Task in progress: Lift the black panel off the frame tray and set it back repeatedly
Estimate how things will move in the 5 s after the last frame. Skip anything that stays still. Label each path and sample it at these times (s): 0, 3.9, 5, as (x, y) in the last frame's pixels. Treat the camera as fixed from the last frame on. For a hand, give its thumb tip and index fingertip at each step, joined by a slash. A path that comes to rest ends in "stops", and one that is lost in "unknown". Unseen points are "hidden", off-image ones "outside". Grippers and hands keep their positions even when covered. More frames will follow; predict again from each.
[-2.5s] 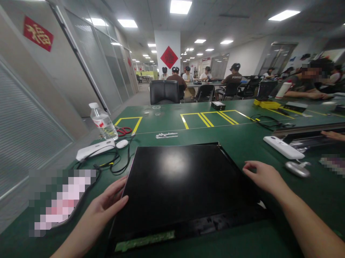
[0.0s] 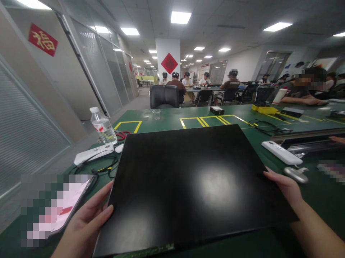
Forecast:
flat black display panel: (189, 179) hidden (184, 174)
left hand: (115, 202)/(115, 183) (130, 208)/(132, 199) (108, 200)/(115, 186)

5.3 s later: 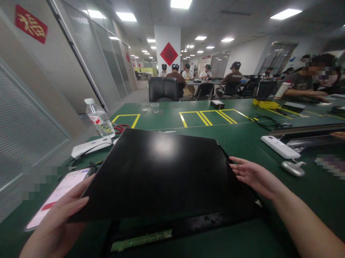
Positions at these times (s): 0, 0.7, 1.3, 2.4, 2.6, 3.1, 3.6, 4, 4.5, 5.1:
flat black display panel: (166, 171) (173, 173) (177, 176) (179, 179) (179, 179) (181, 179) (180, 177) (180, 182) stops
right hand: (237, 167)/(229, 158) (239, 164)/(236, 159) (240, 164)/(237, 159) (232, 170)/(230, 168) (232, 170)/(229, 169) (234, 169)/(231, 168) (233, 169)/(230, 169) (232, 168)/(230, 169) (231, 168)/(229, 170) (230, 169)/(229, 172)

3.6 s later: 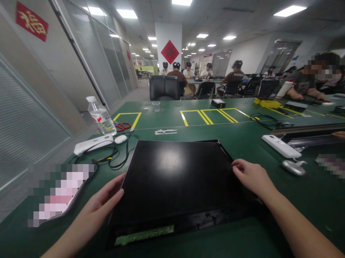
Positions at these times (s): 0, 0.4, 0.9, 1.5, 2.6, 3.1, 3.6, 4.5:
left hand: (122, 188)/(129, 175) (126, 193)/(132, 182) (126, 195)/(132, 183) (123, 198)/(130, 185) (112, 201)/(113, 199) (63, 201)/(65, 197) (4, 235)/(25, 222) (121, 197)/(121, 187)
right hand: (235, 167)/(232, 167) (234, 167)/(232, 168) (233, 167)/(231, 168) (232, 168)/(231, 170) (228, 169)/(229, 171) (227, 169)/(229, 172) (229, 169)/(230, 172) (237, 163)/(238, 165)

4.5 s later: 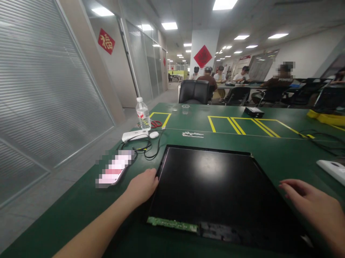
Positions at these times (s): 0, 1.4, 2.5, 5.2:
flat black display panel: (211, 182) (207, 181) (207, 180) (310, 165)
left hand: (159, 183)/(158, 175) (171, 166)/(163, 159) (169, 169)/(171, 162) (172, 187)/(178, 177)
right hand: (282, 184)/(281, 187) (274, 185)/(268, 181) (274, 186)/(268, 182) (336, 191)/outside

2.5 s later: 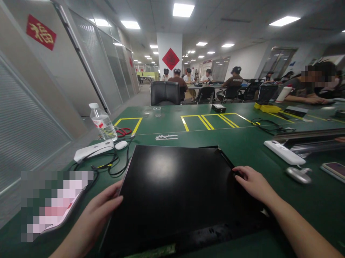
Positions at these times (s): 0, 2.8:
flat black display panel: (181, 186) (258, 149)
left hand: (123, 193)/(130, 180) (137, 210)/(145, 194)
right hand: (236, 176)/(232, 172) (276, 168)/(292, 171)

